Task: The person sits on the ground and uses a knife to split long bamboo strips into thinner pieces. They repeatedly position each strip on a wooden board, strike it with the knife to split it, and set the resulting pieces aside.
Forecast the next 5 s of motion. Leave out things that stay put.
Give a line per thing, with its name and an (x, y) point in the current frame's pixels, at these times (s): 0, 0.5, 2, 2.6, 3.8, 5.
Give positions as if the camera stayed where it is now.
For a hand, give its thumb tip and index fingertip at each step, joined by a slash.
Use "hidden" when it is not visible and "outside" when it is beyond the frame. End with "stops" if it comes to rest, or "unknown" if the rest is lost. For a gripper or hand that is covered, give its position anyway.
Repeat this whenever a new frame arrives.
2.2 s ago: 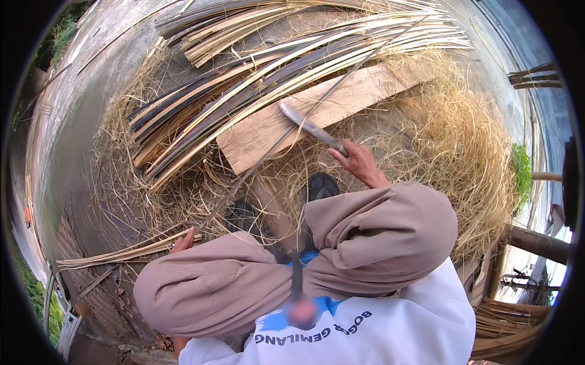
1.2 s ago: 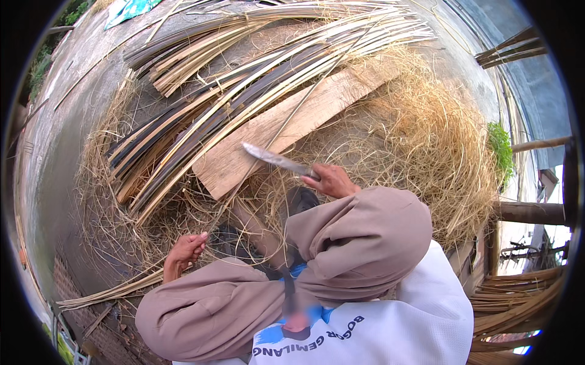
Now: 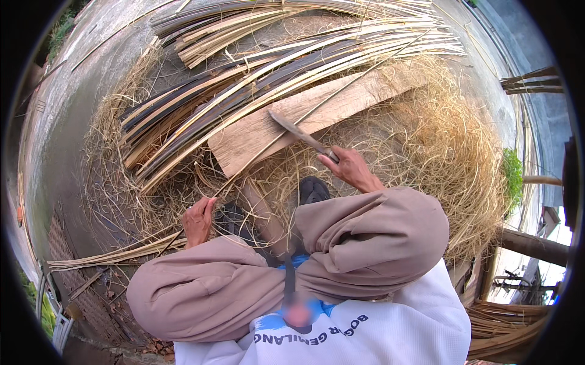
large steel knife: (304, 137) (291, 141) (336, 110) (301, 135) (309, 142) (390, 103)
thin bamboo strip with dark skin: (282, 134) (270, 146) (283, 140) (272, 141) (269, 155) (244, 178)
left hand: (212, 199)/(208, 206) (205, 203)/(207, 189) (213, 204)/(208, 209) (226, 191)/(222, 199) (218, 202)/(211, 217) (156, 258)/(155, 270)
right hand: (332, 152)/(346, 158) (311, 165)/(325, 169) (338, 138)/(351, 148) (309, 165)/(325, 170) (317, 168)/(331, 166) (383, 123)/(392, 136)

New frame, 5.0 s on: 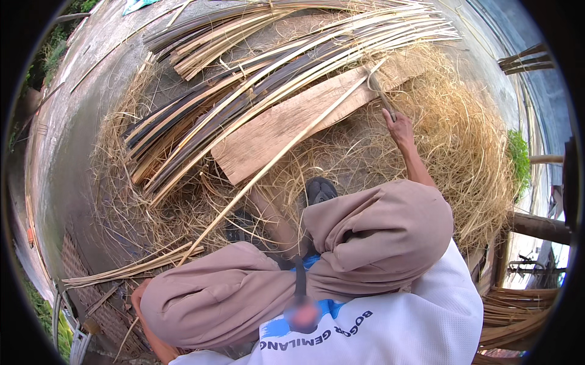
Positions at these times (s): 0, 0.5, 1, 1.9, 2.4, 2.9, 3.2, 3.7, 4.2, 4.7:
large steel knife: (381, 94) (305, 140) (357, 100) (278, 172) (337, 119) (368, 96) (365, 93) (267, 192) (357, 106) (343, 114)
thin bamboo strip with dark skin: (247, 187) (249, 178) (245, 181) (247, 176) (253, 182) (246, 182) (227, 198) (246, 180) (245, 181) (241, 193)
left hand: (170, 274)/(171, 287) (211, 224)/(209, 231) (185, 254)/(185, 252) (232, 199)/(232, 190) (238, 200)/(238, 192) (201, 235)/(201, 226) (184, 258)/(184, 253) (228, 199)/(223, 207) (215, 214)/(210, 223) (175, 259)/(173, 259)
right hand: (377, 115)/(388, 127) (324, 158)/(339, 160) (365, 121)/(374, 134) (300, 194)/(315, 191) (340, 149)/(355, 155) (361, 118)/(374, 131) (371, 114)/(380, 129) (297, 190)/(315, 187) (354, 131)/(366, 140) (352, 135)/(364, 145)

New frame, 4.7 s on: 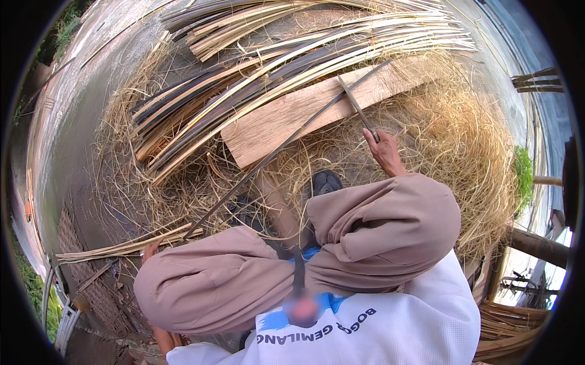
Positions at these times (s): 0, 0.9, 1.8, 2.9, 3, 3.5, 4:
large steel knife: (358, 109) (372, 97) (340, 114) (321, 129) (351, 101) (294, 162) (310, 138)
thin bamboo strip with dark skin: (247, 177) (235, 192) (248, 180) (247, 189) (245, 190) (242, 186) (243, 184)
left hand: (173, 237)/(171, 238) (214, 227)/(211, 231) (244, 187)/(244, 177) (244, 198)/(245, 202) (244, 196)/(245, 199) (239, 192)/(236, 183) (240, 189)/(239, 182)
right hand: (365, 131)/(376, 142) (362, 124)/(375, 133) (348, 140)/(361, 148) (333, 152)/(349, 155) (358, 125)/(371, 134) (320, 170)/(333, 167) (324, 156)/(339, 159)

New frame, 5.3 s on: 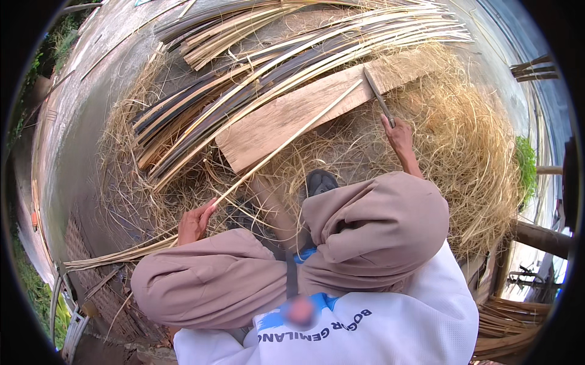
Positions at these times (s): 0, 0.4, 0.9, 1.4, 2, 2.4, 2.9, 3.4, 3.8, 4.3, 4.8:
large steel knife: (380, 99) (360, 111) (360, 111) (360, 111) (360, 111) (360, 111) (360, 111) (375, 108) (378, 107) (378, 107) (377, 72)
thin bamboo strip with dark skin: (225, 195) (195, 195) (164, 215) (152, 233) (150, 244) hidden hidden hidden hidden hidden hidden
long pale bamboo strip: hidden hidden hidden hidden hidden hidden hidden hidden (284, 60) (283, 67) (236, 8)
left hand: (211, 211)/(211, 203) (172, 214)/(170, 204) (183, 215)/(195, 222) (210, 214)/(220, 215) (174, 245)/(177, 245) (152, 246)/(154, 251) (157, 123)/(157, 125) (199, 157)/(191, 155) (197, 146)/(191, 159) (190, 144)/(176, 152) (152, 101)/(144, 114)
right hand: (374, 123)/(384, 133) (339, 110)/(347, 93) (267, 170)/(278, 164) (263, 192)/(269, 191) (282, 143)/(291, 161) (285, 139)/(294, 163) (319, 129)/(324, 120) (375, 138)/(389, 126) (375, 138)/(390, 128) (374, 136)/(386, 127) (382, 90)/(381, 101)

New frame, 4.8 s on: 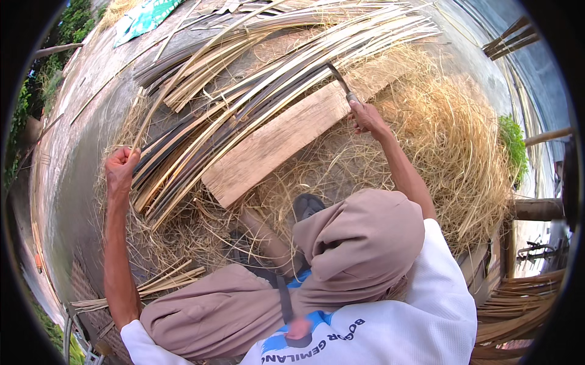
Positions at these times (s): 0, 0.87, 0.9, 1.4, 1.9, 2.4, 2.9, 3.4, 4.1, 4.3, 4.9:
large steel knife: (346, 89) (390, 121) (385, 123) (466, 160) (332, 120) (269, 189) (302, 148) (299, 141) (387, 98) (297, 142) (324, 124)
long pale bamboo strip: (203, 50) (265, 83) (264, 83) (259, 113) (302, 129) (296, 129) (293, 136) (289, 145) (282, 163) (287, 142) (281, 147)
left hand: (139, 148)/(134, 162) (184, 172)/(178, 183) (185, 171)/(179, 183) (178, 203)/(181, 218) (230, 224)/(229, 236) (229, 216)/(226, 231) (222, 228)/(220, 242) (210, 248)/(209, 260) (173, 297)/(173, 305) (209, 246)/(209, 254) (199, 262)/(200, 266)
right hand: (355, 104)/(356, 115) (410, 138)/(413, 153) (408, 138)/(412, 153) (467, 163)/(468, 176) (344, 142)/(356, 141) (303, 200)/(315, 192) (313, 177)/(326, 179) (320, 163)/(333, 165) (379, 114)/(383, 128) (317, 166)/(328, 171) (336, 148)/(349, 150)

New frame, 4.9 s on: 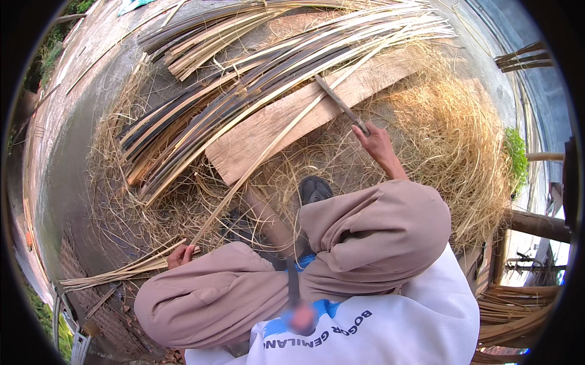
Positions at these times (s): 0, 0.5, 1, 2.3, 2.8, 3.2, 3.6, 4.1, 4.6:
large steel knife: (344, 107) (403, 84) (362, 97) (345, 107) (385, 94) (360, 101) (297, 144) (333, 107) (244, 203)
long pale bamboo strip: (292, 125) (291, 133) (314, 111) (310, 111) (312, 109) (310, 110) (303, 113) (293, 118) (301, 113)
left hand: (195, 239)/(195, 244) (181, 258)/(183, 266) (232, 196)/(229, 203) (228, 199)/(223, 209) (230, 197)/(227, 210) (231, 195)/(228, 209) (225, 199)/(222, 213) (203, 167)/(197, 168) (303, 121)/(294, 114)
right hand: (351, 133)/(363, 137) (387, 97)/(394, 114) (357, 125)/(369, 131) (353, 132)/(363, 142) (378, 116)/(382, 130) (356, 131)/(362, 142) (323, 156)/(335, 157) (343, 138)/(344, 141) (282, 213)/(276, 209)

